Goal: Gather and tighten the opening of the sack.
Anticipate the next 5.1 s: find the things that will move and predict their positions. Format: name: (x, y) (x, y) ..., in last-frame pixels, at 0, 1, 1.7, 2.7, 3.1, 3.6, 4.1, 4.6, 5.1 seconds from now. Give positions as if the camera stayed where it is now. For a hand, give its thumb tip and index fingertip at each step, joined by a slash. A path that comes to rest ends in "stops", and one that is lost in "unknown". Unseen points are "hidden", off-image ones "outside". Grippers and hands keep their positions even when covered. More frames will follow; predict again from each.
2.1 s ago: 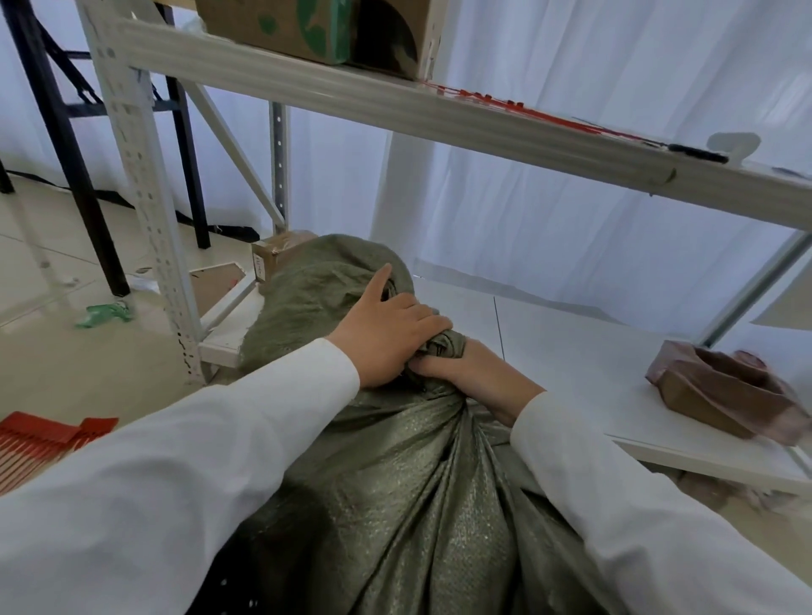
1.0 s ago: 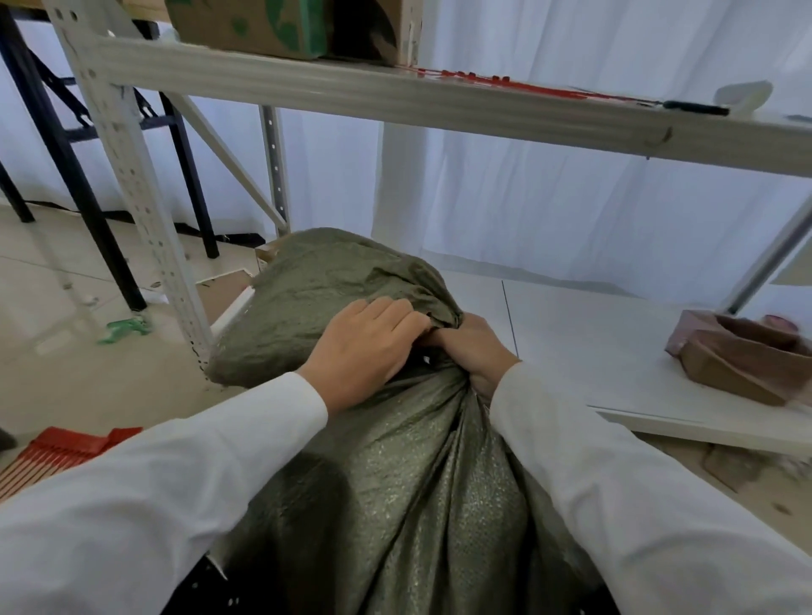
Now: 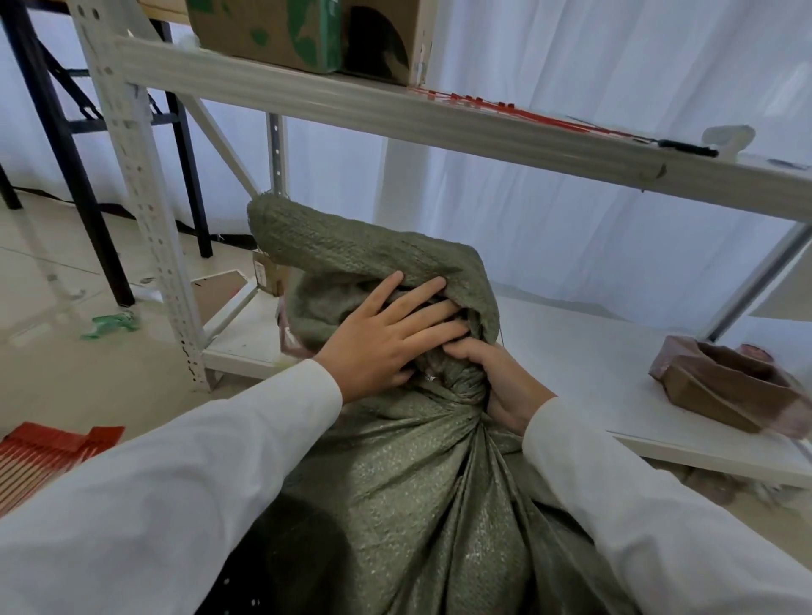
green woven sack: (425, 450) (386, 450) (403, 442) (406, 447) (403, 449) (418, 447) (435, 454) (396, 454) (388, 467)
left hand: (410, 360)/(458, 316) (391, 321)/(410, 309) (394, 370)/(430, 316) (388, 315)/(403, 309) (372, 334)/(405, 299) (398, 375)/(443, 296) (409, 362)/(466, 308) (401, 331)/(422, 296) (385, 382)/(410, 290)
right hand: (436, 351)/(420, 344) (376, 376)/(409, 309) (403, 349)/(401, 339) (386, 371)/(425, 303) (388, 361)/(409, 352) (410, 359)/(398, 341) (435, 371)/(414, 355) (382, 366)/(410, 315) (376, 364)/(383, 337)

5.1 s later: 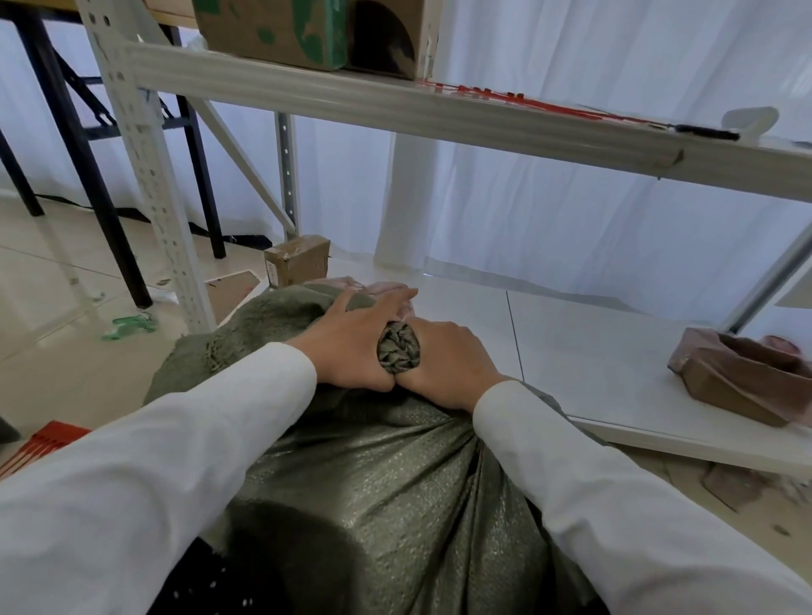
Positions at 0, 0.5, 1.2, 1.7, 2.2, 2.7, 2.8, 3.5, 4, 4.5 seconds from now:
green woven sack: (400, 463) (404, 466) (427, 471) (427, 477) (433, 474) (449, 478) (450, 477) (450, 491) stops
left hand: (395, 378)/(419, 286) (384, 396)/(379, 392) (406, 376)/(401, 363) (436, 379)/(434, 390) (429, 352)/(442, 366) (454, 335)/(457, 353) (459, 338)/(458, 358) (444, 326)/(448, 352) (452, 331)/(458, 354) (450, 330)/(455, 363)
right hand: (386, 360)/(392, 334) (379, 389)/(381, 338) (423, 377)/(442, 364) (421, 364)/(441, 360) (443, 317)/(447, 332) (398, 380)/(396, 380) (400, 380)/(397, 386) (390, 392)/(384, 373) (414, 391)/(413, 405) (409, 425)/(399, 454)

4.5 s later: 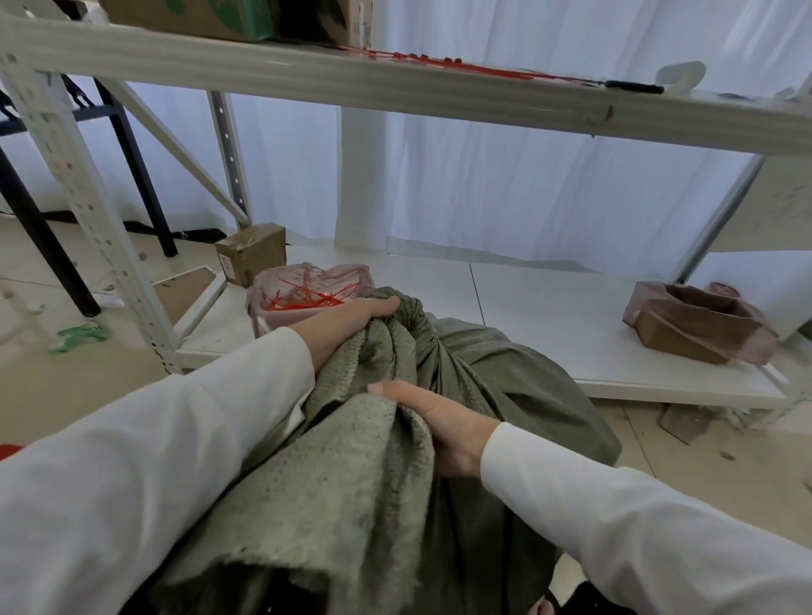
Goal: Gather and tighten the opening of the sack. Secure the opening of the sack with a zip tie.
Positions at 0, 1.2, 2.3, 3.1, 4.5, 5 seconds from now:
green woven sack: (412, 457) (429, 457) (462, 461) (466, 472) (432, 442) (447, 400)
left hand: (401, 302)/(407, 334) (435, 359)/(413, 333) (500, 406)/(454, 345) (502, 424)/(484, 327) (461, 395)/(453, 387) (456, 370)/(447, 363)
right hand: (364, 398)/(354, 427) (397, 351)/(432, 306) (443, 367)/(458, 332) (452, 390)/(469, 333) (465, 257)/(452, 284) (483, 142)/(472, 144)

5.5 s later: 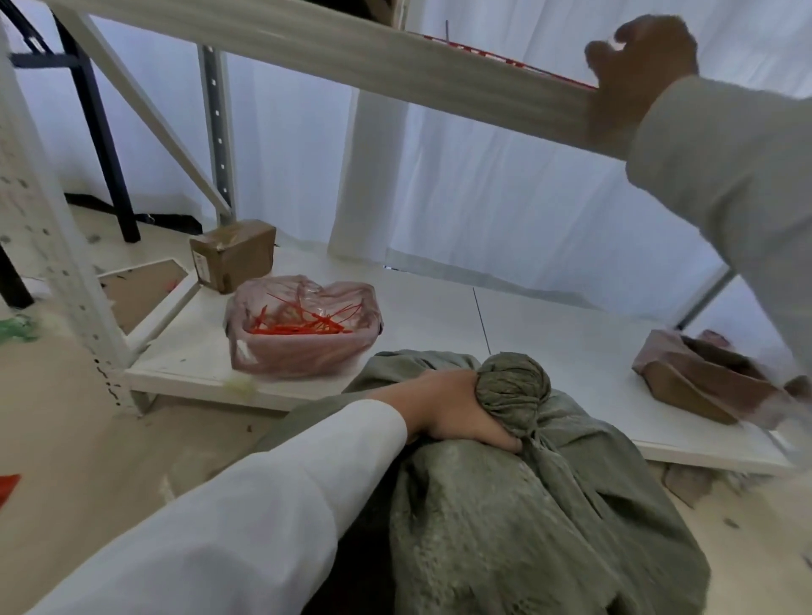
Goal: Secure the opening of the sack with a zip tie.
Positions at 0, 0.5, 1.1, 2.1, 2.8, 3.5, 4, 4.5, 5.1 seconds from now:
green woven sack: hidden hidden hidden (552, 603) (542, 606) (540, 587) (526, 584) (512, 594) (496, 604)
red zip tie: hidden hidden hidden (492, 427) (480, 404) (582, 447) (578, 475) (548, 483) (536, 471)

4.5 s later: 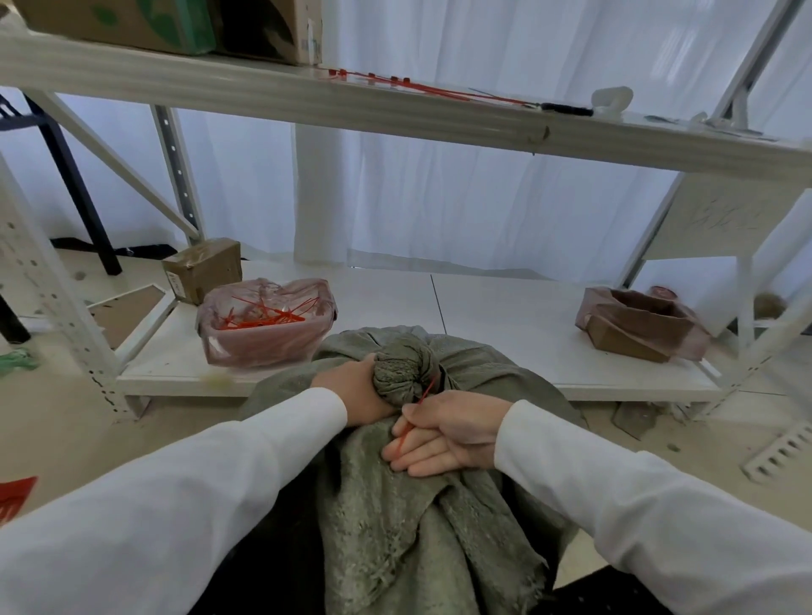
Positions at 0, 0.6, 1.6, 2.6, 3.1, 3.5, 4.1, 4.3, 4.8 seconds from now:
green woven sack: (412, 476) (396, 480) (383, 472) (389, 476) (401, 475) (399, 482) (404, 484) (396, 484) (389, 476)
red zip tie: (428, 389) (419, 383) (367, 397) (407, 383) (418, 391) (393, 403) (414, 396) (408, 382) (386, 383)
left hand: (410, 397)/(384, 360) (385, 404)/(378, 377) (357, 366)/(366, 389) (389, 359)/(372, 396) (401, 343)/(378, 393) (407, 371)/(390, 415) (391, 409)/(377, 412) (386, 394)/(378, 395) (388, 384)/(380, 404)
right hand: (399, 404)/(392, 433) (379, 410)/(364, 436) (371, 394)/(350, 406) (378, 418)/(371, 439) (390, 437)/(394, 456) (368, 437)/(371, 446) (357, 430)/(344, 455) (347, 413)/(338, 440) (361, 354)/(369, 303)

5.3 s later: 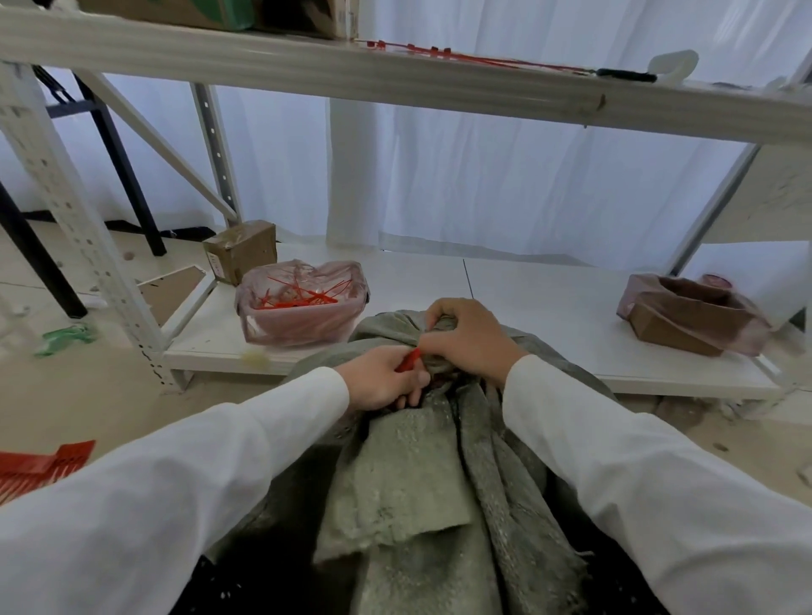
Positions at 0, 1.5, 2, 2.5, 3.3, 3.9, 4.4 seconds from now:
red zip tie: (411, 359) (400, 354) (399, 356) (402, 349) (389, 351) stops
left hand: (429, 372)/(421, 388) (412, 369)/(407, 373) (406, 356)/(406, 372) (393, 348)/(405, 367) (379, 353)/(400, 366) (378, 350)/(400, 362) (382, 351)/(378, 372)
right hand: (420, 342)/(425, 334) (419, 403)/(428, 387) (418, 375)/(420, 377) (416, 350)/(414, 355) (408, 363)/(411, 371) (399, 358)/(414, 373) (399, 356)/(410, 371)

